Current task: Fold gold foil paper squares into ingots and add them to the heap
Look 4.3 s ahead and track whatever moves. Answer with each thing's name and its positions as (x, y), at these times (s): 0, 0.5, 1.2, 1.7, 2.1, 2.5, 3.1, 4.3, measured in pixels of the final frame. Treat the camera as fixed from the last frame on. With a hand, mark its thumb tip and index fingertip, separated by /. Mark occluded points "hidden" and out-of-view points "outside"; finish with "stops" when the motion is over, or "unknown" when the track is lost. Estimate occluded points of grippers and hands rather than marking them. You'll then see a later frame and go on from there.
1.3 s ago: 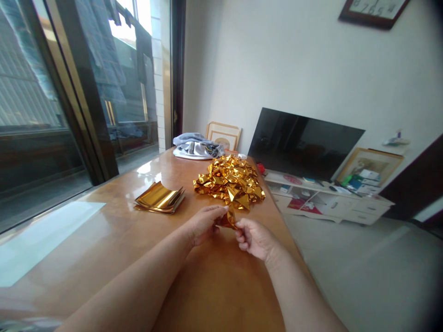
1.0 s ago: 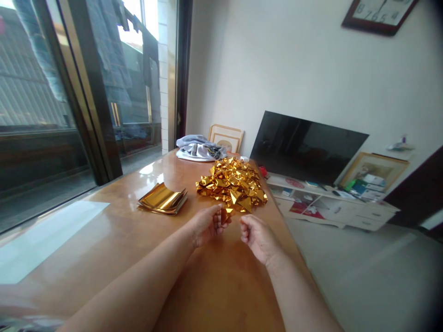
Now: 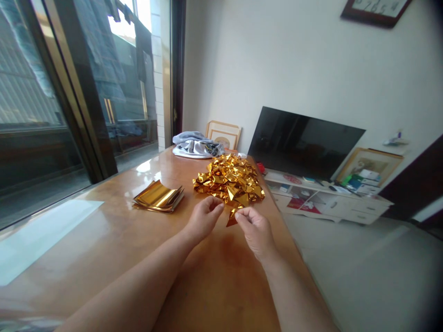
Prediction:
left hand: (225, 206)/(223, 207) (228, 215)/(231, 217) (229, 216)/(230, 218) (227, 216)/(228, 217) (228, 216)/(227, 218) (226, 213)/(231, 214) (230, 215)/(228, 220) (232, 223)/(239, 219)

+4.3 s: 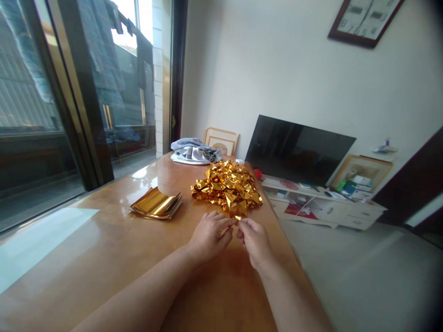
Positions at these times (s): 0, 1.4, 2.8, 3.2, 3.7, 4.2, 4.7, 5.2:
gold foil paper ingot: (236, 221) (229, 220) (224, 217) (231, 225) (230, 228) stops
left hand: (231, 231)/(238, 227) (220, 213)/(221, 214) (220, 210)/(218, 215) (229, 222)/(230, 227) (229, 225)/(229, 232) (229, 227)/(230, 233) (229, 227)/(229, 232) (228, 224)/(228, 229)
right hand: (238, 221)/(238, 229) (241, 217)/(240, 226) (236, 222)/(233, 224) (239, 223)/(235, 222) (236, 226)/(234, 228) (239, 227)/(237, 232) stops

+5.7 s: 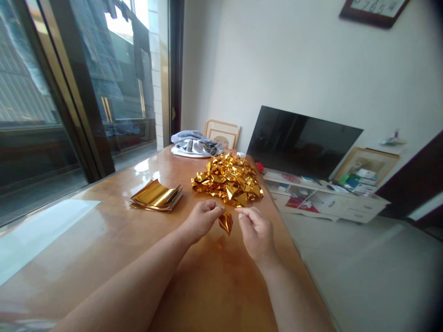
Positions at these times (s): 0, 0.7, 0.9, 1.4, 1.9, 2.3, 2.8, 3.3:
gold foil paper ingot: (226, 221) (225, 205) (225, 206) (223, 211) (226, 208) (226, 209) (226, 208) (222, 209)
left hand: (228, 208)/(226, 218) (217, 197)/(217, 203) (217, 198)/(213, 207) (214, 195)/(223, 203) (218, 210)/(224, 200) (218, 210)/(224, 200) (219, 209)/(225, 199) (214, 208)/(218, 202)
right hand: (243, 216)/(235, 212) (243, 206)/(236, 208) (240, 208)/(236, 211) (233, 215)/(229, 211) (235, 216)/(234, 204) (234, 217)/(232, 206) (233, 219)/(233, 203) (228, 224)/(228, 204)

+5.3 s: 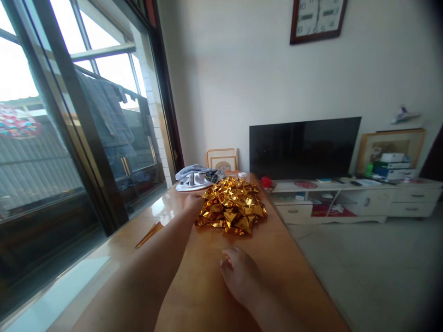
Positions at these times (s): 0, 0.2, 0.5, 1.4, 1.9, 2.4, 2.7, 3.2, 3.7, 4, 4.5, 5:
gold foil paper with white back: hidden hidden hidden hidden hidden hidden hidden (240, 228) (227, 236) (219, 243) (218, 242) (221, 239)
right hand: (226, 262)/(221, 257) (226, 261)/(222, 256) (225, 262)/(222, 255) (228, 258)/(223, 258) (246, 236)/(243, 234) (251, 232)/(249, 231) (252, 232)/(250, 230) (258, 225)/(255, 230) (236, 238)/(235, 234) (228, 249)/(225, 239) (227, 245)/(227, 236) (231, 245)/(228, 237)

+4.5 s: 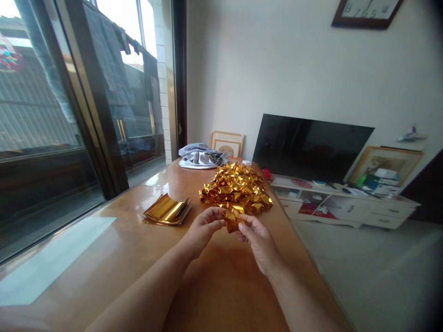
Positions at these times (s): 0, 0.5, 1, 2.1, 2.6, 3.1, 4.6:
gold foil paper with white back: (233, 220) (235, 219) (233, 221) (234, 226) (235, 236) (231, 234) (232, 226)
left hand: (227, 222)/(227, 214) (226, 220)/(225, 213) (224, 217)/(226, 215) (229, 224)/(227, 226) (237, 232)/(236, 231) (230, 227)/(231, 222) (229, 220)/(231, 218)
right hand: (242, 225)/(240, 217) (245, 225)/(241, 218) (246, 221)/(242, 219) (244, 223)/(240, 223) (239, 227)/(236, 230) (240, 228)/(238, 227) (247, 230)/(243, 224)

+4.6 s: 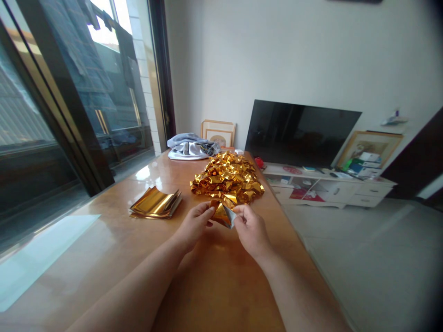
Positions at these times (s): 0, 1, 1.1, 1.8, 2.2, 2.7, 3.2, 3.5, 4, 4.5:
gold foil paper with white back: (222, 215) (227, 221) (227, 221) (223, 216) (220, 214) (222, 213) (223, 213) (211, 205) stops
left hand: (218, 210)/(221, 207) (223, 217)/(217, 217) (219, 215)/(213, 216) (213, 208)/(212, 214) (207, 202)/(206, 208) (207, 201)/(206, 208) (207, 201)/(206, 208) (197, 198)/(199, 203) stops
right hand: (237, 217)/(234, 212) (233, 212)/(231, 213) (232, 212)/(229, 212) (235, 211)/(231, 209) (237, 211)/(236, 209) (246, 206)/(243, 210) (249, 206)/(246, 208) (245, 204)/(242, 212) (229, 218)/(229, 227) (227, 226)/(231, 233)

